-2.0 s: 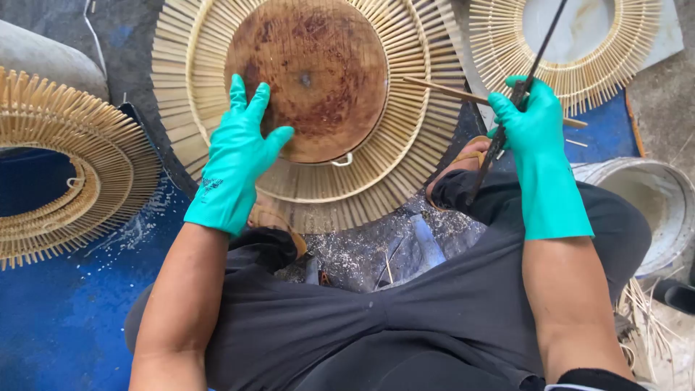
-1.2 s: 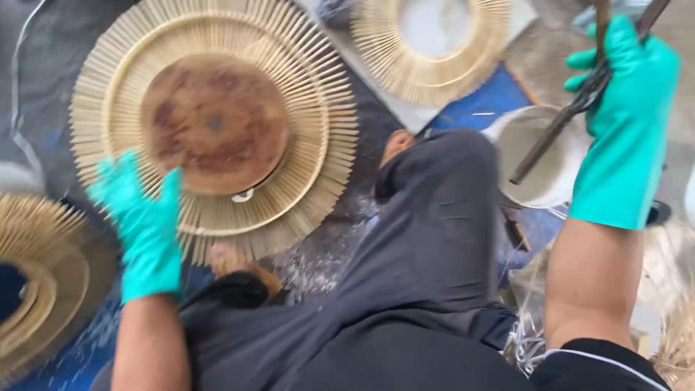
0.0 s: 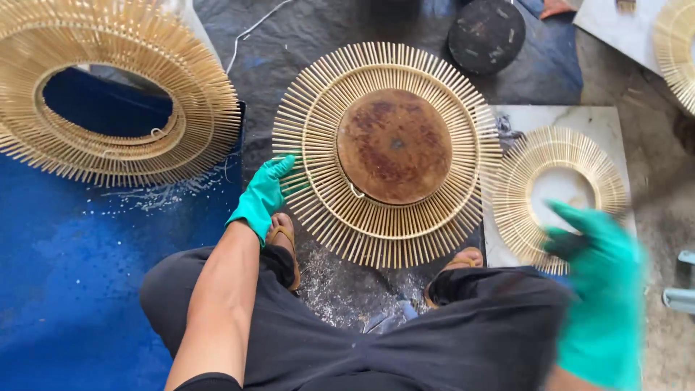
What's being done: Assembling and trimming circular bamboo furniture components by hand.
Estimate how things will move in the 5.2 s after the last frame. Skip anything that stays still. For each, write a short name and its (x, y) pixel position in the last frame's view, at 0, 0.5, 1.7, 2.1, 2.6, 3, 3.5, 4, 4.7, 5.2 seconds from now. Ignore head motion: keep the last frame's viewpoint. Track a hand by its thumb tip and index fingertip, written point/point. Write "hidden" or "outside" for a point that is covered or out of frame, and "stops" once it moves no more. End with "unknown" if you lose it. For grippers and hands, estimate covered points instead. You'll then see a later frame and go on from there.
large bamboo spoke ring with wooden centre disc: (394, 146) (424, 145) (578, 156) (519, 149) (413, 133) (367, 160) (369, 152) (383, 147) (388, 151) (399, 165)
long dark metal shears: (518, 287) (461, 205) hidden hidden (565, 209) (575, 237) (519, 251) (451, 190) (472, 206) (459, 207)
left hand: (289, 159)/(295, 158) (365, 142)/(370, 131) (621, 194)/(653, 132) (579, 155)/(581, 113) (439, 137)/(433, 120) (384, 166)/(384, 151) (379, 197)/(357, 144) (391, 205)/(366, 148) (387, 190)/(364, 134) (374, 199)/(381, 140)
right hand: (587, 225)/(571, 226) (471, 171)/(461, 183) (587, 192)/(561, 182) (627, 162)/(596, 153) (585, 194)/(564, 188) (587, 221)/(570, 216) (521, 237)/(524, 223) (445, 213)/(454, 192) (468, 224)/(477, 203) (456, 227)/(457, 217)

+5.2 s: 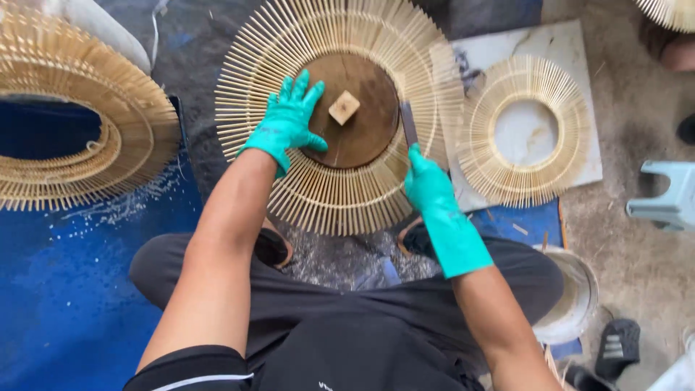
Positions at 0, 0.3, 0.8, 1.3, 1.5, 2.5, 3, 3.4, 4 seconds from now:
large bamboo spoke ring with wooden centre disc: (344, 110) (348, 103) (354, 99) (344, 102) stops
long dark metal shears: (413, 147) (422, 149) (426, 141) (456, 214) (451, 215) (452, 204) stops
left hand: (321, 149)/(318, 83) (335, 149)/(301, 103) (343, 164)/(312, 97) (364, 153)/(330, 103) (361, 153)/(328, 101) (358, 152)/(331, 99) (359, 147)/(330, 100) (353, 148)/(327, 99) (350, 151)/(324, 100)
right hand: (412, 167)/(412, 157) (417, 166)/(421, 149) (425, 164)/(426, 152) (462, 195)/(453, 189) (459, 194)/(459, 182) (452, 185)/(456, 174) stops

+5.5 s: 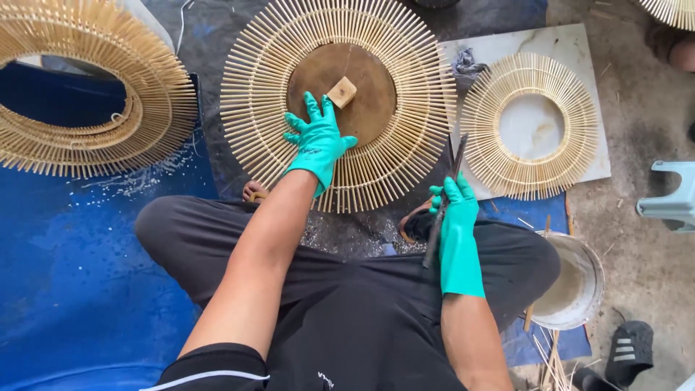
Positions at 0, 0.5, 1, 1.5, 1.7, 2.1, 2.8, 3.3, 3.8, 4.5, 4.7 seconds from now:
long dark metal shears: (445, 199) (444, 200) (444, 197) (446, 202) (444, 201) (446, 199) (448, 203) (452, 206) (446, 219) (444, 204) (442, 206)
right hand: (445, 180)/(451, 169) (441, 179)/(448, 169) (448, 177)/(451, 169) (445, 179)/(451, 169) (445, 179)/(450, 168) (450, 178)/(456, 168) (451, 179)/(456, 169) (451, 179)/(454, 169) (444, 201)/(446, 190) (446, 187)/(449, 177) (445, 186)/(449, 176)

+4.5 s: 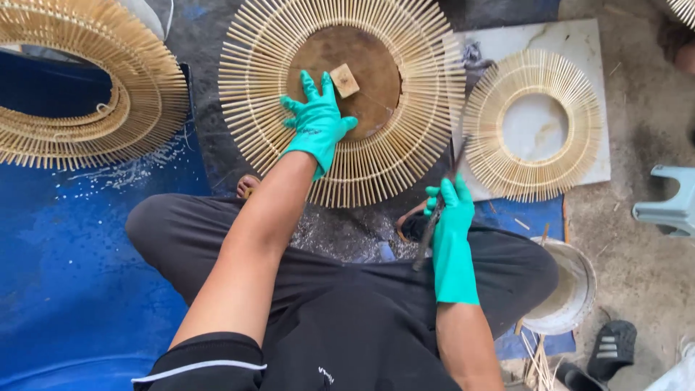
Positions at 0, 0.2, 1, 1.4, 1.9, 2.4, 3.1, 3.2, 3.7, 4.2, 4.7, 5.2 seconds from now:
right hand: (444, 185)/(446, 175) (443, 184)/(446, 173) (448, 180)/(457, 167) (449, 180)/(456, 168) (451, 178)/(460, 165) (445, 181)/(452, 169) (446, 193)/(450, 180) (444, 193)/(449, 180) (436, 184)/(444, 172) (445, 180)/(453, 168) (443, 179)/(450, 168) (446, 179)/(456, 167)

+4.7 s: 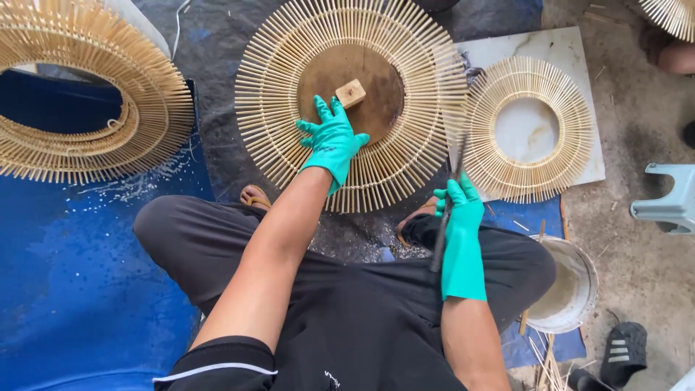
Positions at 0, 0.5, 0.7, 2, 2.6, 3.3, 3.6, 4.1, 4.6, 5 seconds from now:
long dark metal shears: (448, 202) (445, 201) (448, 194) (450, 197) (449, 199) (440, 196) (431, 207) (439, 196) (444, 199) (445, 202)
left hand: (369, 136)/(331, 93) (364, 138)/(330, 96) (366, 135)/(330, 95) (358, 137)/(329, 93) (355, 141)/(330, 96) (365, 136)/(330, 100) (370, 127)/(328, 99) (340, 140)/(317, 104) (336, 138)/(315, 94) (347, 137)/(317, 97)
right hand: (448, 181)/(454, 171) (451, 182)/(460, 170) (455, 180)/(465, 169) (455, 178)/(463, 166) (451, 178)/(457, 166) (442, 177)/(448, 166) (432, 181)/(433, 175) (442, 180)/(446, 171) stops

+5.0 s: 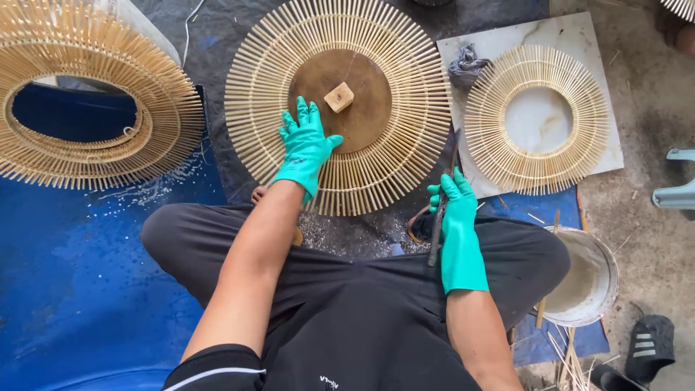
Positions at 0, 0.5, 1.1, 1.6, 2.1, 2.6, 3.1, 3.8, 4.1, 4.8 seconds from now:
long dark metal shears: (444, 198) (445, 198) (443, 190) (441, 208) (441, 202) (446, 202) (443, 203) (444, 203) (434, 212) (439, 197)
right hand: (443, 177)/(447, 166) (444, 176)/(447, 167) (442, 171)/(447, 160) (442, 186)/(445, 176) (439, 183)/(441, 174) (447, 182)/(450, 170) (442, 182)/(447, 169) (442, 181)/(446, 170) (435, 191)/(439, 180) (439, 178)/(444, 167)

